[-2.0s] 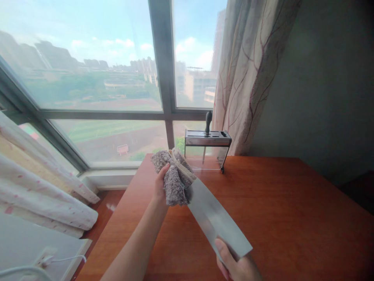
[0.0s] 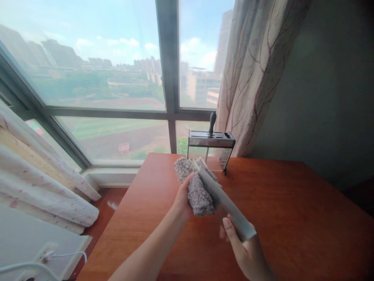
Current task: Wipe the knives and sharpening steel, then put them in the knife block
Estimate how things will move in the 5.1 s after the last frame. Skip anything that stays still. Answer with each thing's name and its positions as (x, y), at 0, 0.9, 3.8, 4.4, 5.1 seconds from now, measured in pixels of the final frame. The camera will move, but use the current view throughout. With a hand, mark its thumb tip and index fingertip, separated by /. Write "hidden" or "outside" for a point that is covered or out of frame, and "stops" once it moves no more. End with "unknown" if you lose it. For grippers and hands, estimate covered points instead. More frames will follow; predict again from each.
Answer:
steel cleaver with dark handle: (217, 195) (218, 193) (229, 189) (230, 194) (239, 184)
fluffy grey cloth: (196, 187) (197, 187) hidden (197, 197) (187, 176)
right hand: (223, 223)/(223, 240) (218, 223)/(218, 241) (254, 194)/(256, 207) (254, 198)/(257, 222) (269, 192)/(269, 204)

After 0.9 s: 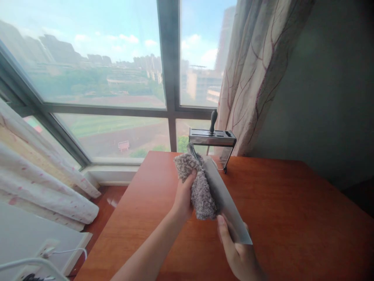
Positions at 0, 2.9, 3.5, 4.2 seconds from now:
steel cleaver with dark handle: (219, 192) (230, 188) (231, 193) (240, 183)
fluffy grey cloth: (198, 186) hidden (197, 195) (188, 174)
right hand: (218, 221)/(219, 239) (255, 193)/(257, 206) (256, 197)/(258, 221) (270, 191)/(270, 203)

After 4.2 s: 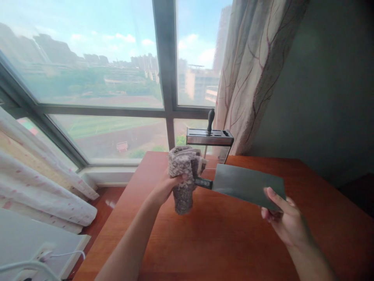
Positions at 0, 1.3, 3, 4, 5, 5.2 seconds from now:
steel cleaver with dark handle: (237, 183) (218, 187) (218, 191) (226, 192) (233, 206) (233, 200)
fluffy grey cloth: (185, 175) (188, 179) (187, 178) (193, 183) (183, 168) (184, 168)
left hand: (187, 176)/(188, 168) (188, 178)/(192, 173) (184, 177)/(189, 168) (193, 182)/(198, 177) (183, 169)/(184, 167) (183, 169)/(184, 167)
right hand: (266, 190)/(266, 202) (234, 207)/(234, 229) (237, 213)/(241, 225) (242, 217)/(245, 235) (251, 231)/(244, 230) (250, 226)/(241, 223)

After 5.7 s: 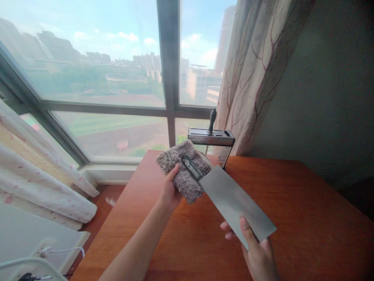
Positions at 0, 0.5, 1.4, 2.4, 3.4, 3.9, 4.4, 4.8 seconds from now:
steel cleaver with dark handle: (225, 196) (223, 195) (223, 197) (231, 189) (218, 204) (217, 205) (221, 202) (225, 199)
fluffy grey cloth: (184, 172) (191, 181) (187, 176) (189, 173) (187, 178) (185, 177) (180, 174) (201, 190)
left hand: (181, 166)/(186, 164) (190, 171)/(196, 169) (183, 168)/(190, 165) (172, 165)/(188, 162) (187, 170)/(193, 168) (180, 165)/(187, 162) (173, 164)/(183, 158) (197, 177)/(203, 176)
right hand: (240, 220)/(232, 220) (238, 219)/(226, 235) (245, 214)/(244, 215) (249, 209)/(248, 209) (228, 228)/(218, 241) (228, 228)/(217, 243) unknown

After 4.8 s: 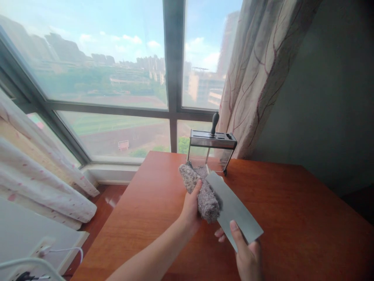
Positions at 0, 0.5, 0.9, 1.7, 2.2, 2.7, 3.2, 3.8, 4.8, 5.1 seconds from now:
steel cleaver with dark handle: (227, 202) (223, 209) (232, 206) (239, 204) (244, 200) (241, 205) (241, 203) (237, 208) (246, 199) (251, 191)
fluffy grey cloth: (203, 192) (191, 181) (186, 172) (204, 193) (208, 192) (207, 196) (204, 192) (205, 187) (180, 161) (184, 168)
left hand: (199, 179)/(205, 178) (188, 170)/(194, 170) (186, 168)/(187, 165) (197, 198)/(211, 181) (199, 202)/(215, 185) (205, 203)/(211, 193) (203, 199)/(207, 194) (214, 196)/(217, 180) (168, 150)/(174, 149) (171, 156)/(178, 155)
right hand: (233, 222)/(222, 236) (235, 231)/(224, 247) (255, 228)/(247, 240) (261, 220)/(255, 238) (267, 209)/(261, 227) (265, 219)/(261, 232) (268, 216)/(261, 233) (264, 221)/(261, 231) (275, 213)/(269, 228) (278, 213)/(271, 222)

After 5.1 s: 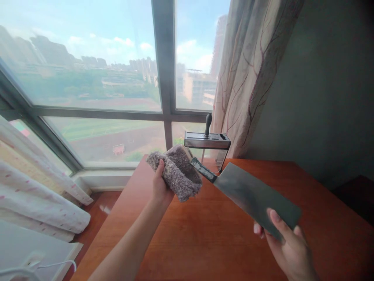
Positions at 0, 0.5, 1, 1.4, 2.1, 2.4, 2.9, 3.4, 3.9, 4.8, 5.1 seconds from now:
steel cleaver with dark handle: (244, 191) (220, 198) (217, 190) (218, 198) (220, 213) (213, 208) (211, 203) (209, 198) (211, 203) (225, 195) (230, 194)
fluffy grey cloth: (178, 172) (194, 188) (202, 198) (194, 192) (187, 190) (184, 188) (181, 184) (181, 181) (184, 180) (203, 204) (211, 205)
left hand: (164, 160)/(172, 159) (187, 169)/(198, 169) (198, 176)/(202, 176) (191, 172)/(199, 174) (184, 171)/(189, 170) (178, 169)/(186, 166) (176, 167)/(182, 161) (176, 166)/(181, 162) (179, 160)/(186, 158) (201, 183)/(207, 185) (212, 189)/(212, 181)
right hand: (270, 211)/(264, 221) (226, 218)/(220, 221) (223, 212)/(223, 226) (223, 222)/(224, 240) (231, 238)/(234, 266) (235, 234)/(244, 266) (239, 225)/(237, 241) (224, 222)/(221, 209) (226, 212)/(214, 204) (230, 197)/(223, 193) (233, 191)/(226, 187)

